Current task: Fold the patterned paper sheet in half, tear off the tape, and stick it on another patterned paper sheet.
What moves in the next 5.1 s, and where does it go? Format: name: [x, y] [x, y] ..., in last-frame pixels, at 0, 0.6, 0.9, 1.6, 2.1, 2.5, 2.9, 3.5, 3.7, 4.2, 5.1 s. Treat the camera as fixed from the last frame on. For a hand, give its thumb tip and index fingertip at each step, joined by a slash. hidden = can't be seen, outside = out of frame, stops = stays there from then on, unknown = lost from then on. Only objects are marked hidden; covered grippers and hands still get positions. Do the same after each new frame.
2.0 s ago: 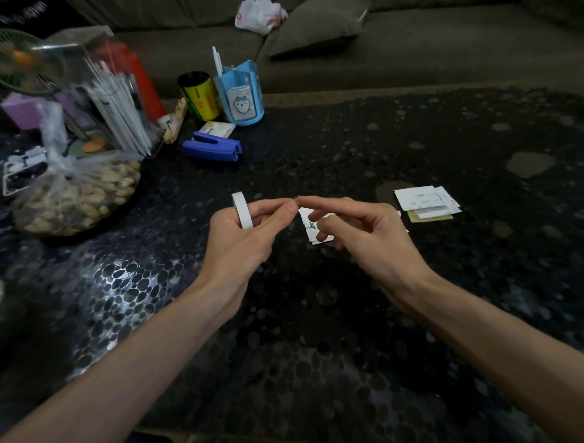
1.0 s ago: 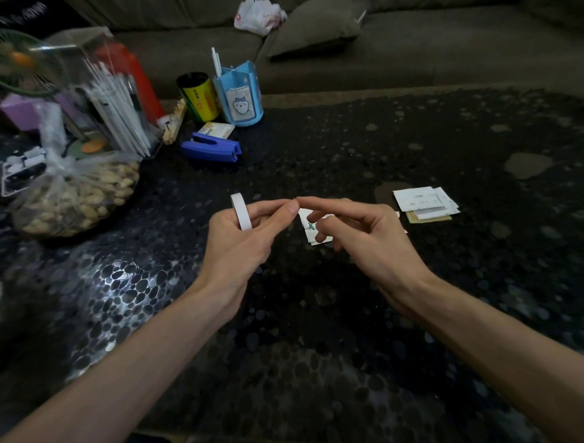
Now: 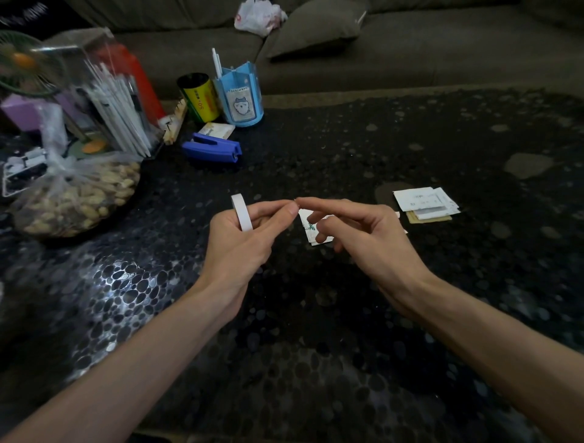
left hand: [292, 207]/[297, 205] [291, 209]/[297, 205] [293, 210]/[298, 204] [292, 210]/[298, 204] [293, 211]/[298, 206] [295, 212]/[300, 207] [306, 211]/[307, 207] [297, 213]/[300, 207] [296, 210]/[299, 206] [294, 214]/[299, 209] [292, 209]/[299, 207]
right hand: [321, 220]/[301, 201] [321, 222]/[301, 201] [321, 221]/[301, 202] [320, 221]/[301, 201] [315, 222]/[302, 203] [324, 205]/[317, 209] [320, 210]/[308, 207] [312, 225]/[298, 203] [314, 228]/[299, 203] stops

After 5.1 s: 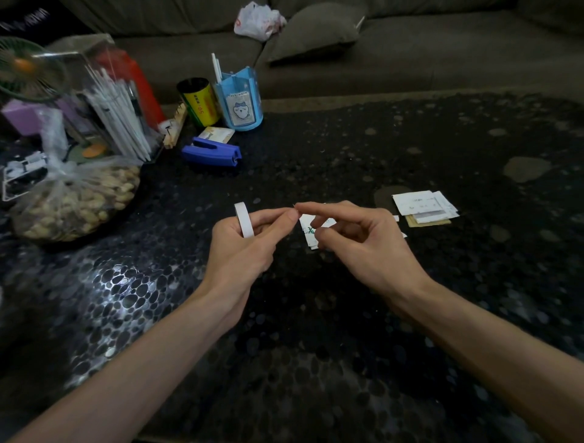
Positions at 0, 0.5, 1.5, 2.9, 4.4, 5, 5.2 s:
right hand: [317, 231]/[298, 204] [317, 232]/[297, 207] [316, 234]/[298, 210] [314, 238]/[293, 209] [315, 238]/[295, 212] [312, 231]/[297, 216] [309, 227]/[307, 218]

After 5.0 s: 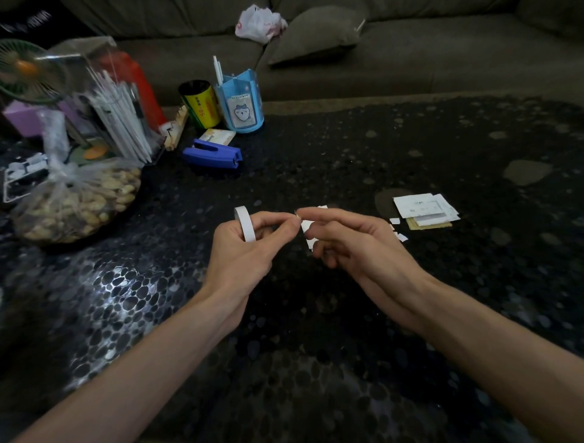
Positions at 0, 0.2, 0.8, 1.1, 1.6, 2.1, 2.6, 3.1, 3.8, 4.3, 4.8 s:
small piece of tape: [297, 215] [305, 216] [300, 215] [304, 216] [312, 222] [298, 214] stops
right hand: [313, 233]/[298, 219] [310, 230]/[308, 221] [318, 219]/[312, 222] [318, 222]/[312, 221] [317, 223]/[312, 225] [316, 229]/[301, 214] stops

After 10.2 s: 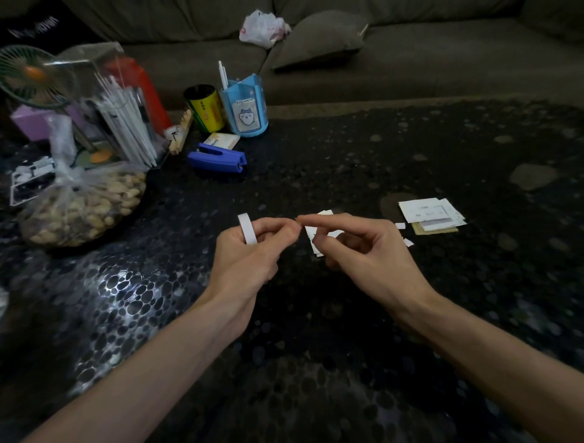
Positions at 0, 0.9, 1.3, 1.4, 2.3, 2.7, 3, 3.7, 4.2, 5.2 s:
left hand: [294, 226]/[301, 228] [298, 223]/[303, 225] [305, 230]/[309, 227] [303, 227]/[308, 225] [294, 225]/[300, 223] [296, 223]/[300, 220] [296, 224]/[301, 220] [296, 222]/[301, 218] [296, 220]/[301, 216] [300, 225]/[307, 222]
right hand: [319, 240]/[299, 219] [323, 224]/[317, 227] [320, 230]/[306, 221] [318, 234]/[303, 218] [318, 239]/[300, 215] [317, 240]/[300, 214] [315, 242]/[299, 215] [317, 243]/[299, 215] [317, 241]/[300, 214] [318, 236]/[303, 217]

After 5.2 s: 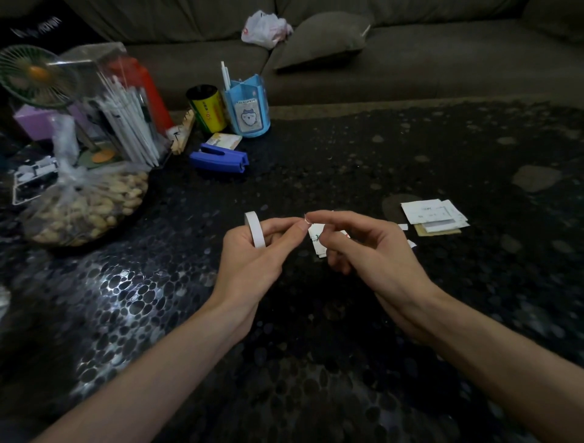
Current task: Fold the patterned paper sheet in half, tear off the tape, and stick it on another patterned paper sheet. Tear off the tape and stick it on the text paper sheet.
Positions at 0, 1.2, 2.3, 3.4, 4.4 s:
white tape roll: [255, 228] [259, 231] [281, 239] [277, 231] [253, 217]
small piece of tape: [306, 219] [310, 224] [337, 231] [357, 216] hidden
left hand: [303, 226]/[310, 223] [308, 230]/[312, 226] [330, 241]/[335, 242] [328, 236]/[332, 225] [297, 219]/[303, 209]
right hand: [321, 237]/[306, 218] [326, 242]/[310, 226] [343, 239]/[341, 213] [370, 233]/[358, 212] [325, 240]/[332, 195]

